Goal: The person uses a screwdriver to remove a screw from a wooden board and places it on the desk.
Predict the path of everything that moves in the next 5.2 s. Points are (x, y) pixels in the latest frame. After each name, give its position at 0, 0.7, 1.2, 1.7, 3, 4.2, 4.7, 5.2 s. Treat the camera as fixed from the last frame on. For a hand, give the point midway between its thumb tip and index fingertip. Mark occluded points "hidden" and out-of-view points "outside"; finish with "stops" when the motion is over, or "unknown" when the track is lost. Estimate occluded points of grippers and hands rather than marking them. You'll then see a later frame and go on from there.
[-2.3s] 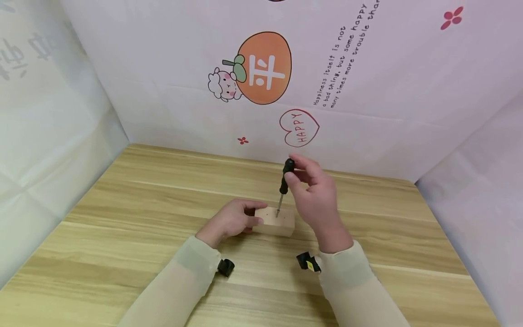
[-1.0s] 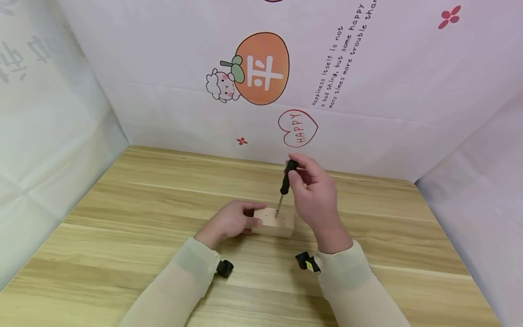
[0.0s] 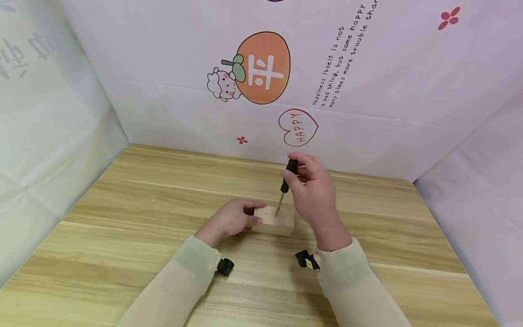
black-handled screwdriver: (285, 184) (288, 184) (292, 182) (294, 181) (381, 216) (366, 243) stops
right hand: (289, 163) (294, 163) (302, 160) (307, 159) (382, 213) (370, 249) (379, 243) (393, 183)

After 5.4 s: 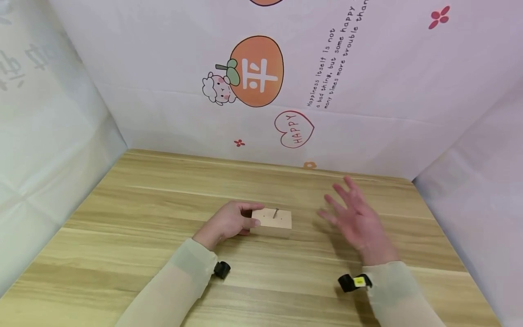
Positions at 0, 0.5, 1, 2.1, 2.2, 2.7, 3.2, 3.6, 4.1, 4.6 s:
small metal screw: (275, 213) (275, 213) (275, 213) (274, 215) (274, 215) (275, 215) (276, 212) (265, 207) (229, 209) (239, 250)
left hand: (268, 215) (268, 215) (269, 216) (284, 207) (285, 208) (286, 209) (285, 204) (275, 195) (237, 201) (244, 249)
right hand: (352, 182) (298, 207) (287, 220) stops

